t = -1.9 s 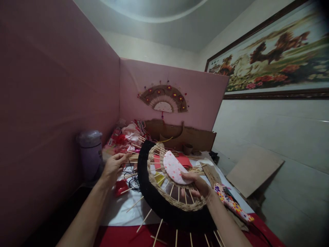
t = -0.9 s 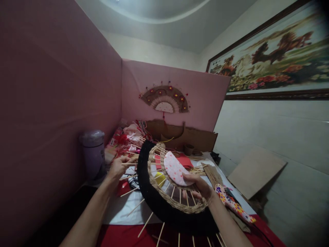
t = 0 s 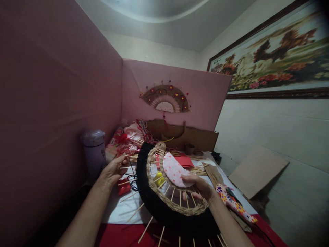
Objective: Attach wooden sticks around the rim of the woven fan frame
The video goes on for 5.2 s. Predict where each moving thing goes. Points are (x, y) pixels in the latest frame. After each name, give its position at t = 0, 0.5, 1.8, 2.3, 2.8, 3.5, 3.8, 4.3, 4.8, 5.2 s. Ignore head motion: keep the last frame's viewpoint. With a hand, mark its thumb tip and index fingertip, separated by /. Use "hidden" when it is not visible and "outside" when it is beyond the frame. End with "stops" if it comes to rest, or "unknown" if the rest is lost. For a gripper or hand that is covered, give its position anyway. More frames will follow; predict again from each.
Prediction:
woven fan frame with black rim: (172, 189) (172, 190) (171, 191) (172, 189) (177, 174) (183, 154) (175, 156) (171, 153) (158, 150) (154, 151)
black yarn strand: (133, 175) (132, 173) hidden (131, 175) (150, 167) (152, 172) stops

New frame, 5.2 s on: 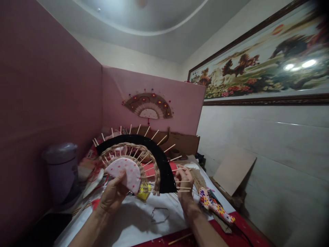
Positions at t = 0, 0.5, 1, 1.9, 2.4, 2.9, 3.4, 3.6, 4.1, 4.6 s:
black yarn strand: (159, 215) (157, 216) (156, 216) (169, 178) (170, 185) (171, 187) (168, 195) (170, 196) (173, 198) (174, 203)

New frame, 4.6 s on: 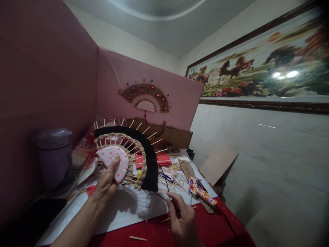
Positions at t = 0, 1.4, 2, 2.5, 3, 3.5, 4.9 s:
woven fan frame with black rim: (127, 154) (128, 154) (128, 155) (132, 157) (132, 157) (139, 158) (134, 159)
black yarn strand: (167, 190) (156, 199) (166, 195) (152, 200) (149, 198) (146, 194) (153, 198)
left hand: (120, 160)/(120, 157) (121, 160)/(121, 157) (120, 160)/(121, 156) (125, 162)/(126, 158) (126, 162)/(126, 159) (133, 166)/(133, 161) (147, 175)/(153, 173)
right hand: (170, 203)/(166, 197) (163, 211)/(156, 201) (174, 214)/(168, 207) (165, 214)/(158, 203) (162, 207)/(157, 197) (163, 196)/(157, 191) (158, 214)/(150, 205)

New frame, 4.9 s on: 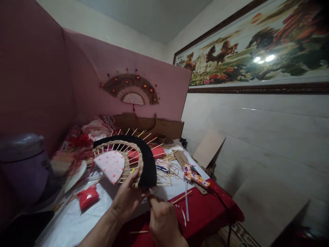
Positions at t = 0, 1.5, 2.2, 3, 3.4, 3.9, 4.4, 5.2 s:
black yarn strand: (149, 193) (147, 197) (147, 196) (148, 202) stops
right hand: (155, 207)/(147, 200) (150, 202)/(155, 181) (149, 198)/(154, 179) (155, 192)/(158, 178) (155, 190)/(157, 179) (158, 177)/(158, 182) (152, 178)/(157, 182) (152, 187)/(152, 180)

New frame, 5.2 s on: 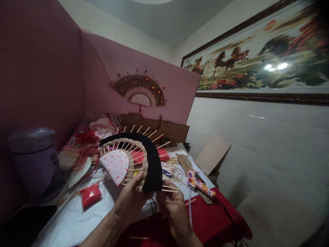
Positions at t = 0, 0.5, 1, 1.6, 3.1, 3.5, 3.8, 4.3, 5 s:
black yarn strand: (153, 205) (150, 197) (152, 202) (159, 204) (164, 197) (168, 194) (170, 191) (165, 198) (159, 201)
left hand: (145, 173)/(150, 170) (145, 172)/(152, 172) (147, 174)/(153, 168) (149, 176)/(155, 171) stops
right hand: (157, 190)/(157, 183) (150, 195)/(149, 202) (156, 197)/(156, 205) (166, 191)/(161, 189) (166, 207)/(162, 212) (175, 196)/(175, 202) (179, 188)/(180, 195) (170, 204)/(166, 207) (164, 201)/(160, 201)

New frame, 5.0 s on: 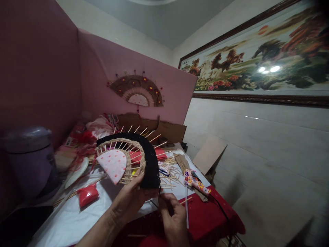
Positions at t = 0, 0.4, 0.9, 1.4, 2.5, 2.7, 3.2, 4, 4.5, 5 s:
black yarn strand: (156, 200) (161, 196) (164, 188) (164, 188) (160, 198) (163, 196) (169, 198) (191, 210) (180, 181) (170, 205)
short wooden stick: hidden hidden hidden hidden hidden hidden hidden (220, 225) (197, 206) (195, 211)
left hand: (146, 175)/(152, 171) (146, 174)/(154, 172) (147, 175)/(154, 173) (147, 175)/(153, 171) (146, 174)/(151, 168) (145, 174)/(152, 171) (143, 172)/(147, 164) stops
right hand: (161, 199)/(157, 199) (166, 188)/(162, 187) (170, 181)/(168, 184) (170, 180)/(169, 183) (166, 192)/(164, 197) (165, 203)/(163, 207) (194, 198)/(194, 195) (229, 195)/(226, 191) (189, 134)/(184, 136) (186, 207)/(171, 186)

